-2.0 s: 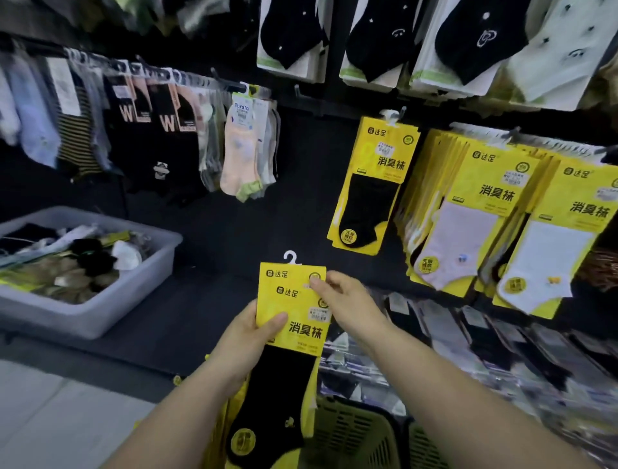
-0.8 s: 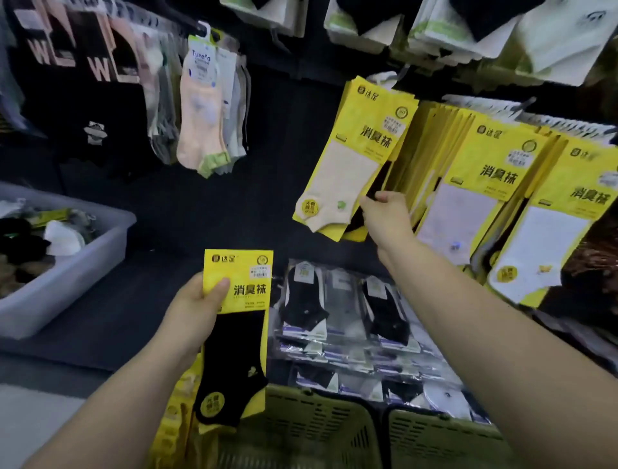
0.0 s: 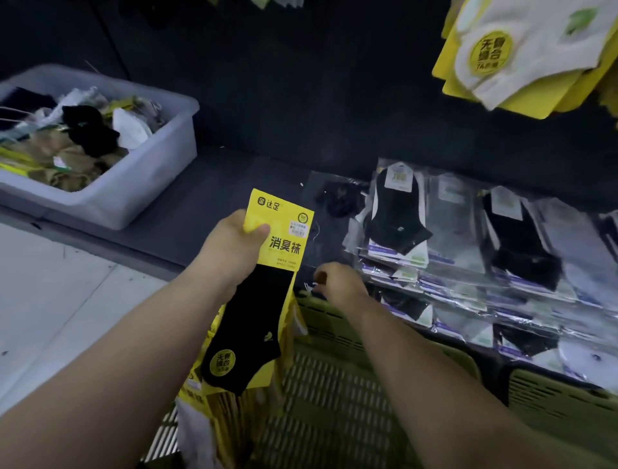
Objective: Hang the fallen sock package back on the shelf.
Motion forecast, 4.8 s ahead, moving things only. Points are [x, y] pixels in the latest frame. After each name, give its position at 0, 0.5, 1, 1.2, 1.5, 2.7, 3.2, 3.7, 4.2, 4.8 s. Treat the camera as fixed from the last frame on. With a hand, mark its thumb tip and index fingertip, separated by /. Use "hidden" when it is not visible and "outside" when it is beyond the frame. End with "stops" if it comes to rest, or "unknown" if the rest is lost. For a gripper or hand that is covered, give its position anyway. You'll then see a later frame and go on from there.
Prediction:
black sock pack with duck motif: [256, 295] [256, 302] [305, 294] [392, 313] [514, 388] [486, 358] [508, 396] [499, 397] [505, 394] [520, 428]
small white plastic hanger hook: [309, 288] [339, 267] [393, 228] [515, 230] outside [561, 401] [555, 403] [553, 423] [576, 425] [594, 444]
left hand: [262, 222]/[271, 227] [265, 229]/[273, 231] [315, 241]/[326, 236] [397, 287]/[414, 275] [479, 374]/[539, 398] [416, 337]/[500, 331] [517, 395]/[526, 387] [476, 385]/[516, 371] [511, 399]/[544, 386] [532, 440]/[537, 427]
right hand: [319, 288]/[315, 278] [317, 288]/[314, 291] [390, 234]/[393, 222] [494, 228]/[511, 226] outside [577, 398]/[548, 382] [571, 408]/[546, 383] [571, 425]/[548, 408] [583, 418]/[566, 415] [582, 468]/[555, 457]

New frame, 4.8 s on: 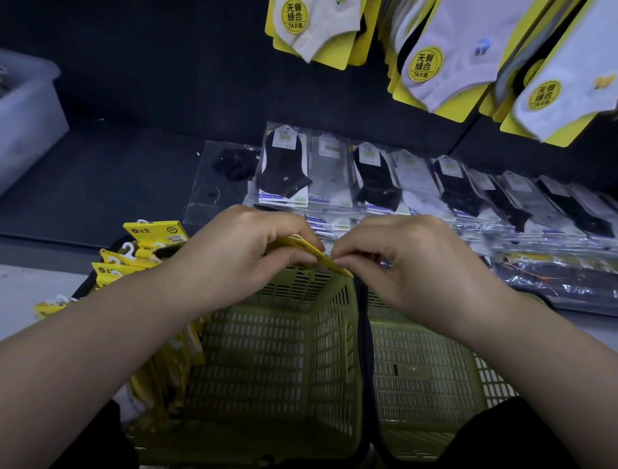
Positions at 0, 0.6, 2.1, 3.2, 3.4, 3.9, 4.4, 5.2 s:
black sock pack with duck motif: [314, 253] [304, 238] [310, 243] [309, 246] [311, 249] [303, 245] [296, 255] [328, 112]
small white plastic hanger hook: [336, 240] [338, 242] hidden [321, 255] [324, 256] [347, 247] [339, 231] outside
left hand: [319, 257]/[327, 253] [310, 238]/[326, 224] [283, 242]/[298, 230] [278, 243]/[278, 241] [292, 239]/[285, 248] [317, 246]/[326, 232] [318, 228]/[309, 230] outside
right hand: [340, 261]/[333, 265] [346, 241]/[340, 239] unknown

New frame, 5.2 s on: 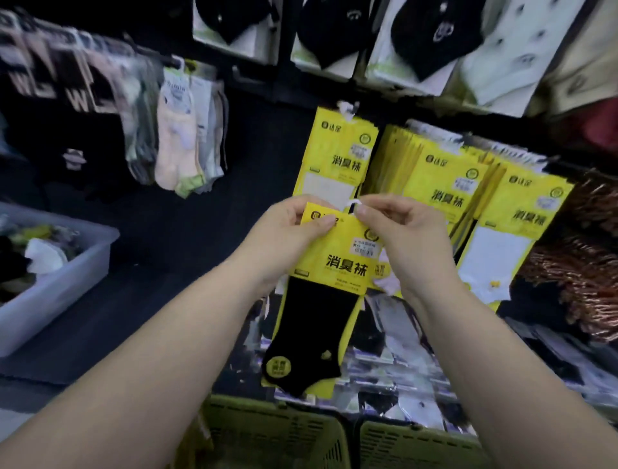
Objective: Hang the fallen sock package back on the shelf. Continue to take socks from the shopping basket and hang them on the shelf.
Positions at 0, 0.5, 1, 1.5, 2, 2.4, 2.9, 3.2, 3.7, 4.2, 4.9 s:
black sock pack with duck motif: [319, 300] [324, 194] [326, 193] [306, 244] stops
small white plastic hanger hook: [351, 204] [347, 106] [349, 107] [349, 107] hidden hidden hidden hidden hidden hidden hidden
lilac sock pack: hidden hidden hidden hidden hidden hidden hidden hidden hidden outside [154, 468]
black sock pack with duck motif: hidden hidden hidden hidden hidden hidden outside outside outside [46, 443] [66, 438]
pale pink sock pack: hidden hidden hidden outside outside outside [86, 418] [40, 430] [99, 432] hidden hidden
left hand: [332, 221]/[340, 219] [326, 126]/[326, 107] [325, 145]/[305, 111] [262, 319]/[265, 306] [101, 447]/[117, 439] [82, 443]/[110, 413] [90, 400]/[96, 379] [47, 411]/[49, 381] [102, 411]/[120, 396] [73, 403]/[75, 380] [91, 399]/[98, 365]
right hand: [353, 204]/[355, 200] [356, 109]/[350, 104] [350, 153]/[379, 131] [283, 305]/[290, 286] outside outside/[121, 453] [155, 423]/[164, 406] outside/[123, 455] [203, 375]/[198, 368] [146, 438]/[159, 413] [216, 403]/[214, 392]

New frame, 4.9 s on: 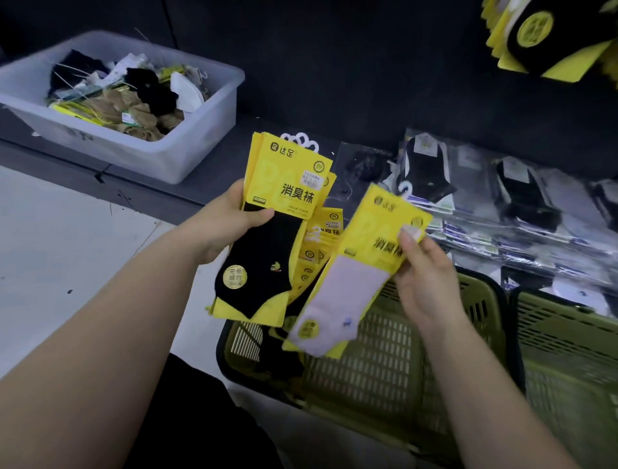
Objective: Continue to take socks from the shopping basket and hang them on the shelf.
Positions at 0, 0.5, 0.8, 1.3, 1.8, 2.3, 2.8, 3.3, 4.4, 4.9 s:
plain black sock pack: hidden hidden [281, 332] [293, 327] [394, 244] [427, 236] outside outside outside outside
black sock pack with duck motif: hidden hidden hidden hidden [346, 270] [413, 192] [511, 77] [473, 46] outside outside
lilac sock pack: [355, 273] [295, 261] [253, 237] [250, 236] [306, 237] [366, 238] [474, 94] [418, 80] [525, 34] [470, 40]
lilac sock pack: hidden hidden hidden hidden hidden hidden hidden hidden [469, 82] [418, 76]
black sock pack with duck motif: [270, 232] [238, 279] [198, 275] [193, 273] hidden hidden hidden hidden hidden hidden
left hand: [272, 212]/[269, 187] [303, 224]/[287, 207] [255, 211]/[240, 191] [253, 209]/[238, 186] [325, 185]/[311, 167] [412, 168]/[379, 148] outside outside outside outside
right hand: [397, 234]/[392, 224] [337, 194]/[348, 193] [290, 310]/[301, 278] [301, 307]/[312, 294] [405, 145]/[390, 153] [460, 121]/[470, 111] outside outside outside outside

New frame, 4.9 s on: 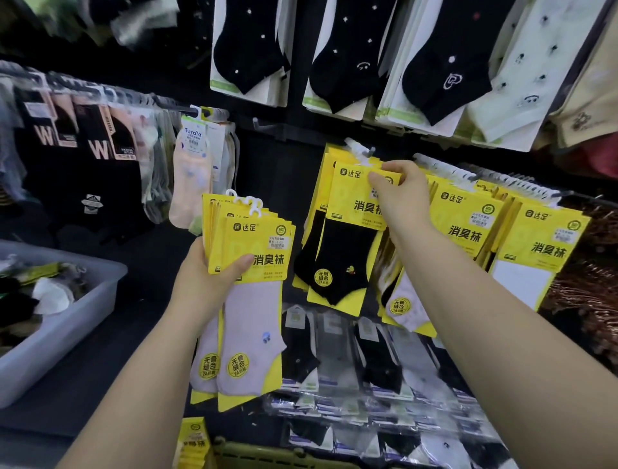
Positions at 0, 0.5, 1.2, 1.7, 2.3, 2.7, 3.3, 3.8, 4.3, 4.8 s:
black sock pack with duck motif: [350, 237] [361, 191] [361, 191] hidden hidden hidden hidden hidden hidden hidden
lilac sock pack: [253, 309] [304, 317] [357, 244] [349, 256] [349, 256] hidden hidden hidden hidden hidden
lilac sock pack: [206, 353] [253, 361] [248, 311] [266, 307] [338, 283] [354, 253] [360, 193] [360, 193] [360, 193] hidden
black sock pack with duck motif: hidden hidden [285, 321] [310, 329] [284, 328] [251, 311] [288, 322] [295, 322] [353, 243] [346, 235]
black sock pack with duck motif: hidden hidden hidden hidden [255, 339] [211, 339] [240, 346] [254, 342] [250, 311] [255, 313]
cream sock pack with green motif: hidden hidden hidden hidden [257, 204] [217, 200] [245, 191] [276, 194] [243, 199] [249, 200]
left hand: [251, 253]/[232, 240] [295, 257]/[274, 236] [257, 257]/[240, 242] [276, 251]/[265, 238] [283, 256]/[266, 241] [242, 253]/[225, 236] [279, 250]/[263, 228] [301, 262]/[278, 238] [259, 250]/[248, 236] [265, 251]/[253, 241]
right hand: [374, 171]/[382, 163] [303, 231]/[327, 223] [381, 164]/[379, 158] [325, 198]/[350, 188] [370, 207]/[379, 193] [381, 163]/[379, 159] [298, 220]/[326, 214] [319, 220]/[317, 227] [379, 145]/[377, 150] [365, 139]/[364, 146]

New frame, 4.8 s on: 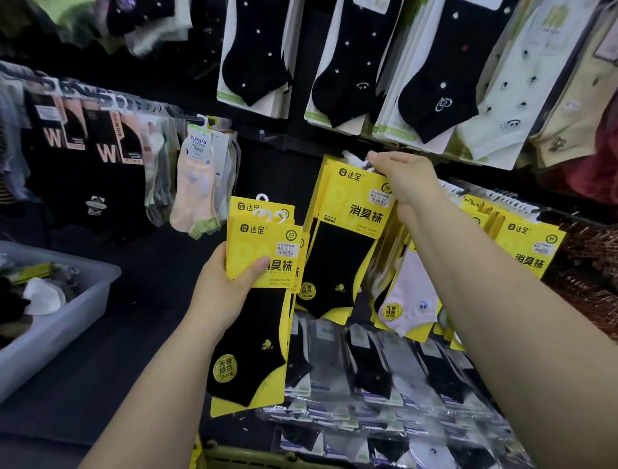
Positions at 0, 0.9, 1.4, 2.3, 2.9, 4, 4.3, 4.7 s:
black sock pack with duck motif: [346, 242] [353, 193] [353, 193] hidden hidden hidden hidden hidden
black sock pack with duck motif: [255, 314] [281, 318] [336, 288] [337, 259] [337, 259] hidden hidden hidden
black sock pack with rounded toe: hidden hidden [276, 321] [263, 315] [352, 264] [349, 237] stops
pale pink sock pack: hidden hidden [243, 230] [238, 224] [254, 306] [275, 316] [278, 308] [256, 224]
cream sock pack with green motif: [253, 206] [270, 207] [254, 205] [253, 194] [254, 203] [279, 201] [227, 278] [163, 277]
left hand: [267, 255]/[256, 245] [296, 257]/[278, 246] [266, 249]/[264, 241] [263, 241]/[261, 236] [248, 241]/[254, 242] [275, 249]/[280, 241] [224, 230]/[238, 233] [149, 230]/[163, 236]
right hand: [363, 153]/[362, 160] [301, 227]/[317, 223] [363, 208]/[363, 202] [337, 204]/[349, 197] [391, 178]/[381, 182] [293, 222]/[318, 205] [293, 208]/[290, 206] [278, 137]/[269, 138]

